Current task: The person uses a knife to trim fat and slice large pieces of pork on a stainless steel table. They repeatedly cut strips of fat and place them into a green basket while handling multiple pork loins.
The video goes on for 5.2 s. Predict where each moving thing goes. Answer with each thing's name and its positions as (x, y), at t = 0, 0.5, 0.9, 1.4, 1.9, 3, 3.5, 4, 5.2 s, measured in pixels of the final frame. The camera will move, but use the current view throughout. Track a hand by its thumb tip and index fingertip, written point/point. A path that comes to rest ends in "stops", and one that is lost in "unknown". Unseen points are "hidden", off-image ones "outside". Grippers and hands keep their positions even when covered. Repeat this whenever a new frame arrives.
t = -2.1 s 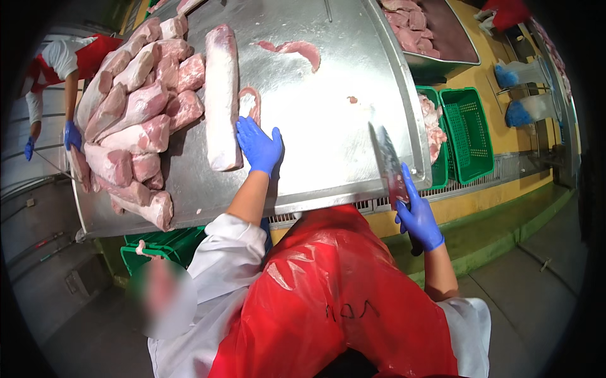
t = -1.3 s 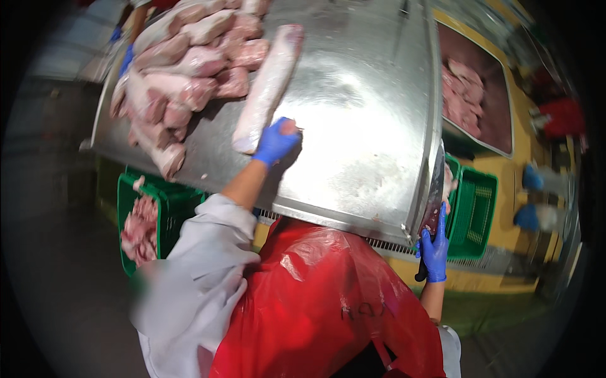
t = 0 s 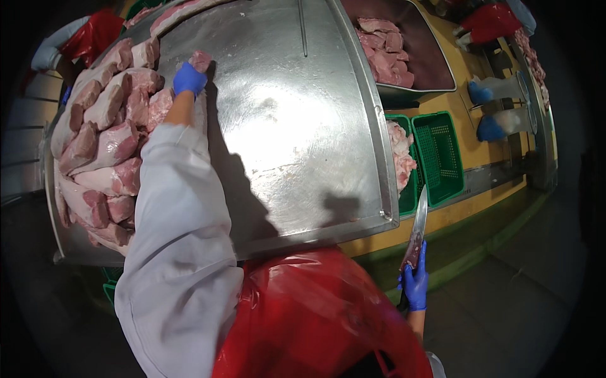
large black-handled knife: (415, 244) (409, 203) (393, 202) (334, 132) (314, 152) (281, 172) (270, 169) (246, 217) (199, 215)
long pork loin: (197, 109) (264, 158) (270, 162) (270, 175) (271, 184) (255, 178) (242, 179) (230, 190) (204, 212)
pork strip with meaty end: hidden hidden hidden hidden (304, 131) (321, 128) (333, 144) (314, 173) (277, 255)
left hand: (207, 76)/(197, 70) (299, 122)/(290, 100) (300, 124)/(295, 113) (299, 132)/(293, 124) (300, 133)/(294, 125) (332, 133)/(323, 137) (348, 147)/(341, 151) (354, 185)/(338, 174) (327, 288)/(309, 281)
right hand: (408, 265)/(424, 241) (405, 229)/(417, 202) (391, 216)/(401, 188) (328, 150)/(340, 120) (315, 178)/(318, 142) (283, 199)/(285, 182) (269, 189)/(276, 161) (244, 228)/(252, 197) (191, 206)/(195, 189)

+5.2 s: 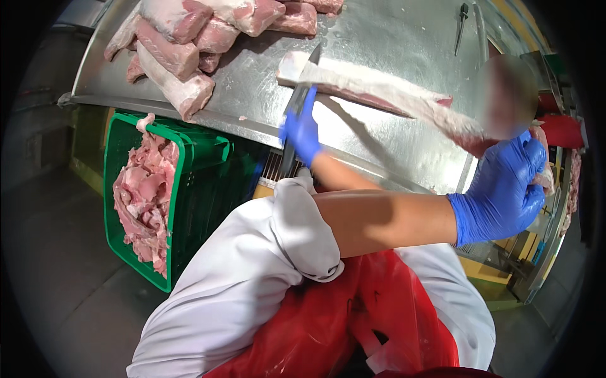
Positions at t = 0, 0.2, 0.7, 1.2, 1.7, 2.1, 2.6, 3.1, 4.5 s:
large black-handled knife: (297, 102) (307, 78) (236, 119) (423, 199) (398, 160) (384, 146) (445, 103) (505, 161) (461, 118)
long pork loin: (365, 87) (365, 87) (380, 91) (388, 94) (388, 94) (388, 94) (388, 94) (393, 90) (406, 92)
pork strip with meaty end: (492, 146) (502, 162) hidden (369, 124) (363, 137) (268, 79) (138, 182) hidden hidden
thin white fat scrap: hidden hidden hidden (464, 123) (423, 114) (423, 114) (420, 122) (509, 197) (491, 172)
left hand: (530, 180)/(529, 167) (539, 187)/(538, 176) unknown
right hand: (300, 86)/(310, 77) (284, 87)/(290, 89) (272, 115)/(277, 101) (429, 217)/(426, 185) (411, 176)/(403, 152) (401, 162)/(393, 139) (440, 110)/(453, 99) (495, 176)/(511, 163) (459, 124)/(477, 113)

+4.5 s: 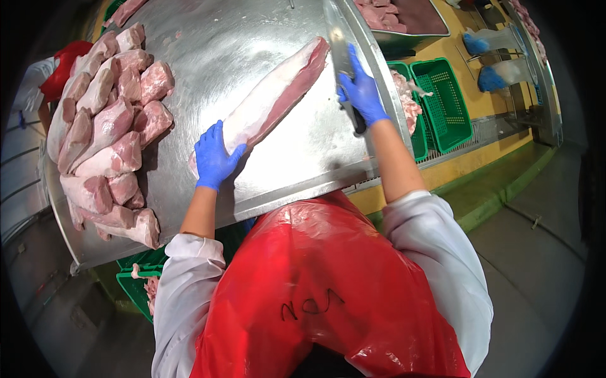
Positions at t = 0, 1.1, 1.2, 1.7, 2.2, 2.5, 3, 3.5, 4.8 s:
large black-handled knife: (343, 66) (352, 156) (377, 114) (291, 69) (310, 117) (299, 116) (291, 129) (267, 136) (220, 176)
long pork loin: (263, 106) (261, 110) (253, 115) (257, 113) (256, 115) (252, 116) (254, 115) (250, 117) (228, 139)
long pork fat strip: hidden hidden hidden (267, 76) (258, 78) (259, 85) (260, 82) (243, 95) (184, 162)
left hand: (243, 146)/(217, 122) (258, 119)/(237, 107) (293, 95)/(275, 85) (269, 76)/(263, 80) (262, 67)/(259, 70) (260, 61)/(261, 63) (258, 51)/(262, 53) (229, 49)/(233, 49) (162, 54)/(165, 56)
right hand: (344, 73)/(355, 44) (357, 163)/(359, 133) (374, 132)/(380, 102) (301, 89)/(295, 60) (312, 120)/(298, 89) (301, 118)/(288, 88) (294, 135)/(282, 103) (269, 142)/(260, 107) (223, 175)/(217, 147)

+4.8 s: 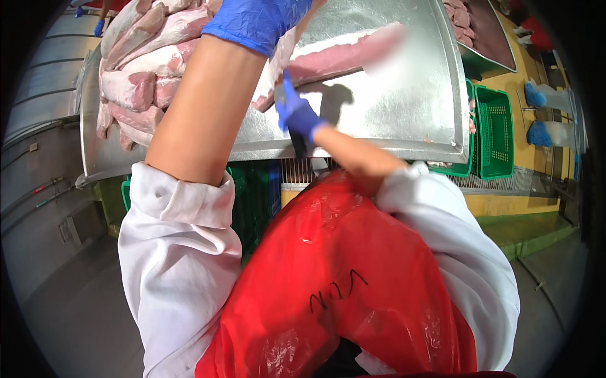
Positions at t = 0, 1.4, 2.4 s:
large black-handled knife: (284, 106) (283, 111) (405, 128)
long pork loin: (322, 59) (341, 57) (341, 57)
long pork fat strip: (286, 43) outside (376, 86)
right hand: (288, 105)/(292, 79) (275, 117)/(269, 78) (423, 140)/(413, 122)

